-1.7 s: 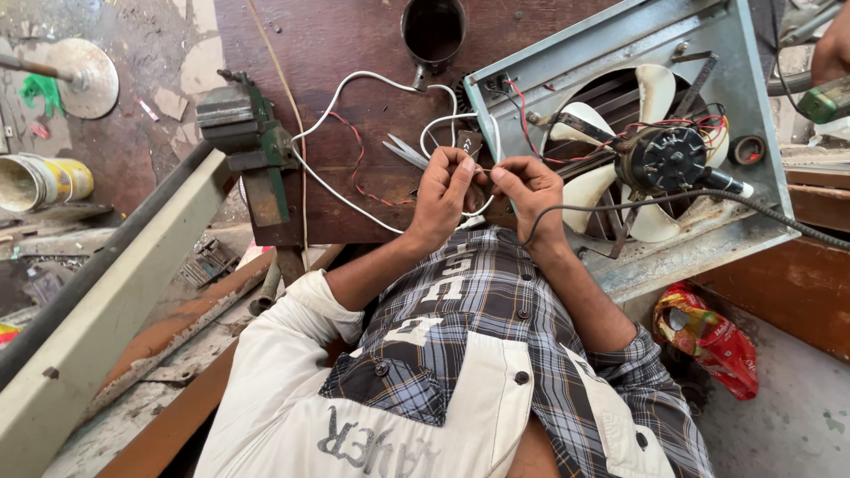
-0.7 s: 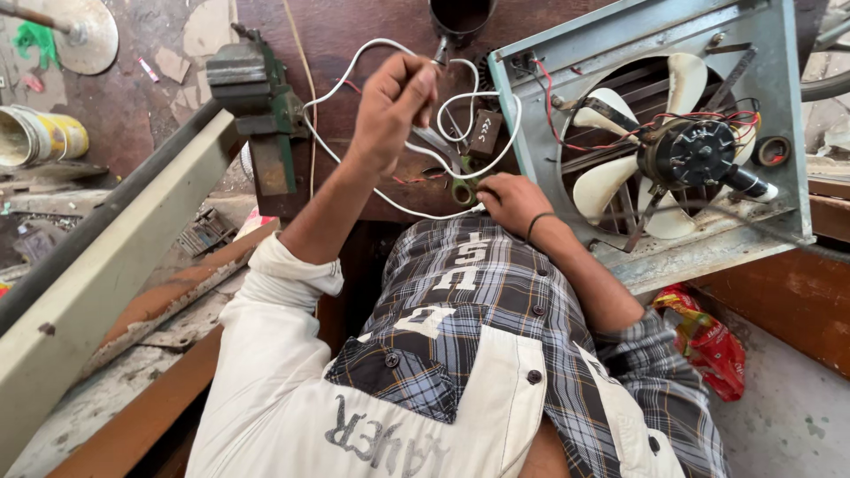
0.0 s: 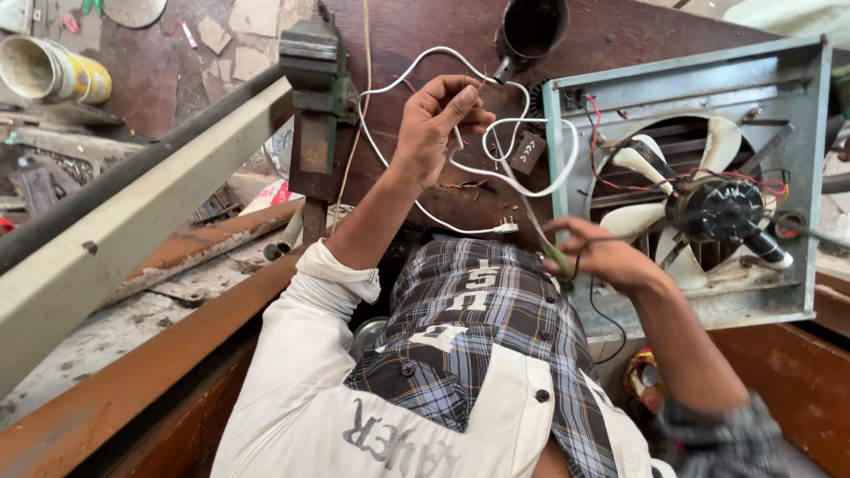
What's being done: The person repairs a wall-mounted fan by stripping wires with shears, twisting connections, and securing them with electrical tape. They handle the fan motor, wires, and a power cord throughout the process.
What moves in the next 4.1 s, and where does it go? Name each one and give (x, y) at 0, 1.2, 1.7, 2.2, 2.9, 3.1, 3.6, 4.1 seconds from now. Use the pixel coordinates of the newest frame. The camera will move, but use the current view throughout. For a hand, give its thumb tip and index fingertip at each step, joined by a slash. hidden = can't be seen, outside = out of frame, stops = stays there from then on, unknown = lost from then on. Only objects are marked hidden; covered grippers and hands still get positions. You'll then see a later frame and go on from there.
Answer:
green-handled shears: (535, 223) (630, 137) (772, 147) outside (677, 342) (651, 309) (600, 242) (594, 228)
white power cord: (485, 77) (505, 77) (525, 83) (474, 80) (491, 69) (493, 75) (517, 66) (513, 80)
left hand: (467, 89)/(476, 86) (588, 118)/(590, 88) (609, 142)/(614, 150) (587, 111)/(585, 122) (595, 160)/(586, 169) (594, 156)/(585, 165) (621, 156)/(631, 145) (599, 174)/(608, 166)
right hand: (549, 265)/(544, 230) (580, 177)/(625, 140) (735, 175)/(729, 141) (795, 343)/(790, 287) (801, 423)/(836, 402) (765, 388)/(817, 374) (560, 263)/(593, 223) (553, 246)/(596, 204)

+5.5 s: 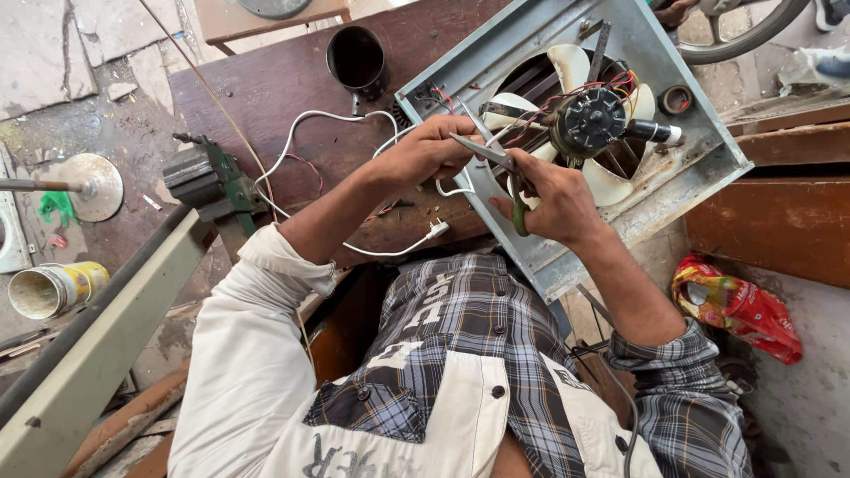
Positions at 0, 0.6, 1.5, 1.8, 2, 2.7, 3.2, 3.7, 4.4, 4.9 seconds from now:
green-handled shears: (507, 167) (504, 167) (499, 203) (496, 200) (496, 215) (513, 204) (512, 196) (523, 187) (658, 194) (538, 229)
white power cord: (359, 119) (365, 117) (366, 115) (366, 107) (371, 107) (364, 119) stops
left hand: (477, 140)/(480, 158) (474, 146)/(484, 146) (488, 173)/(461, 171) (482, 170)/(454, 181) (479, 174)/(455, 180) (498, 165)/(495, 163) (505, 191)/(487, 178) (510, 189)/(488, 176) (506, 167)/(462, 177) (504, 154)/(506, 141)
right hand: (495, 201)/(510, 147) (498, 189)/(512, 152) (477, 232)/(487, 188) (473, 232)/(488, 188) (469, 230)/(486, 190) (482, 233)/(504, 187) (486, 239)/(499, 197) (486, 229)/(505, 191) (633, 186)/(629, 175) (510, 265)/(528, 214)

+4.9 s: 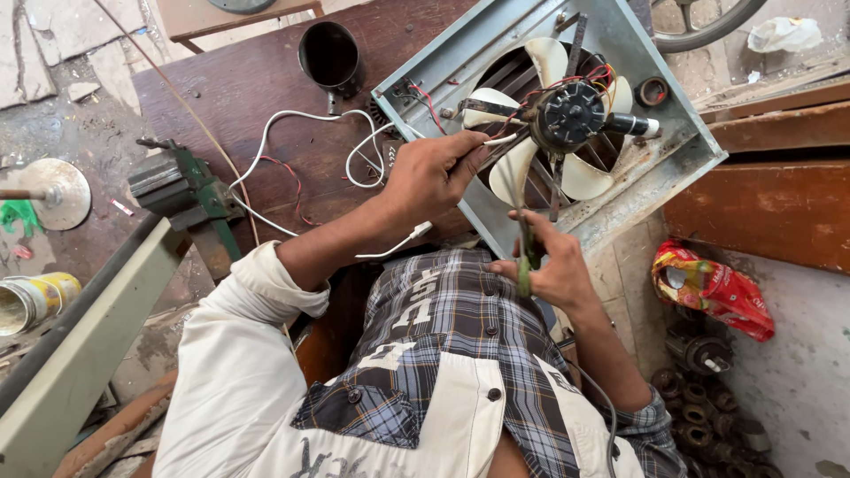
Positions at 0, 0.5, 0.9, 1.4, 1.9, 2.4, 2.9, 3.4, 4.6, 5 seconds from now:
green-handled shears: (522, 228) (497, 222) (713, 228) (527, 217) (517, 212) (510, 208) (509, 185) (515, 192) (491, 216) (542, 183)
left hand: (486, 155)/(488, 140) (497, 183)/(451, 174) (496, 164)/(448, 169) (483, 142)/(489, 138) (438, 110)/(446, 112) (477, 137)/(479, 135) (473, 134)/(476, 129) (455, 136)/(462, 125) (445, 141)/(452, 137) (412, 124)/(416, 120)
right hand: (495, 266)/(511, 214) (472, 260)/(491, 211) (708, 224)/(689, 202) (495, 265)/(517, 205) (485, 249)/(515, 197) (482, 251)/(507, 197) (490, 217)/(520, 181) (485, 224)/(505, 179) (505, 212)/(512, 178) (505, 213)/(525, 176)

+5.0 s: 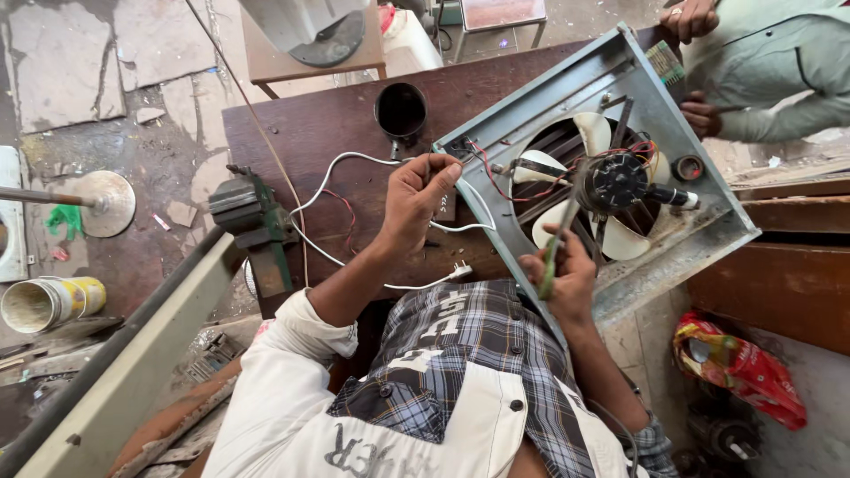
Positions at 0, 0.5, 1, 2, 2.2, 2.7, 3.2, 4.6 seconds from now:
green-handled shears: (563, 232) (502, 236) (501, 222) (597, 200) (525, 250) (439, 259) (444, 251) (444, 251)
white power cord: (396, 162) (398, 164) (400, 163) (400, 162) (368, 153) (371, 164) (408, 163) (404, 173)
left hand: (454, 171)/(457, 168) (467, 190)/(471, 187) (467, 195)/(471, 191) (454, 171)/(457, 168) (417, 143)/(429, 146) (421, 150)/(426, 151) (452, 205)/(452, 206) (459, 164)/(458, 161)
right hand: (527, 257)/(547, 227) (474, 280)/(492, 225) (473, 270)/(491, 209) (541, 225)/(559, 196) (500, 272)/(520, 215) (459, 285)/(449, 248) (462, 225)/(464, 203) (480, 176)/(483, 161)

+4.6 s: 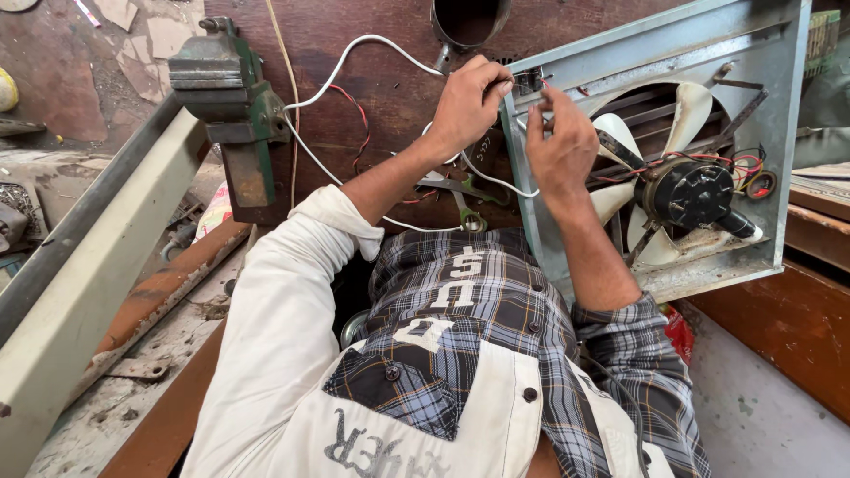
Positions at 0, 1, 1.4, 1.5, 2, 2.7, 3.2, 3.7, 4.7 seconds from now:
white power cord: (433, 72) (443, 70) (444, 69) (445, 70) (450, 72) (442, 67) (439, 64) (428, 68) (442, 109)
left hand: (508, 84)/(508, 78) (518, 112)/(513, 104) (501, 156)/(492, 149) (498, 170)/(491, 151) (501, 138)/(506, 133) (500, 76)/(500, 72) (498, 74)/(498, 68) (510, 63)/(506, 57) (517, 94)/(513, 88)
right hand: (530, 111)/(541, 92) (529, 103)/(521, 104) (544, 131)/(537, 132) (539, 145)/(533, 144) (544, 132)/(542, 125) (535, 84)/(543, 72) (535, 75)/(537, 76) (529, 82)/(533, 71) (527, 93)/(528, 91)

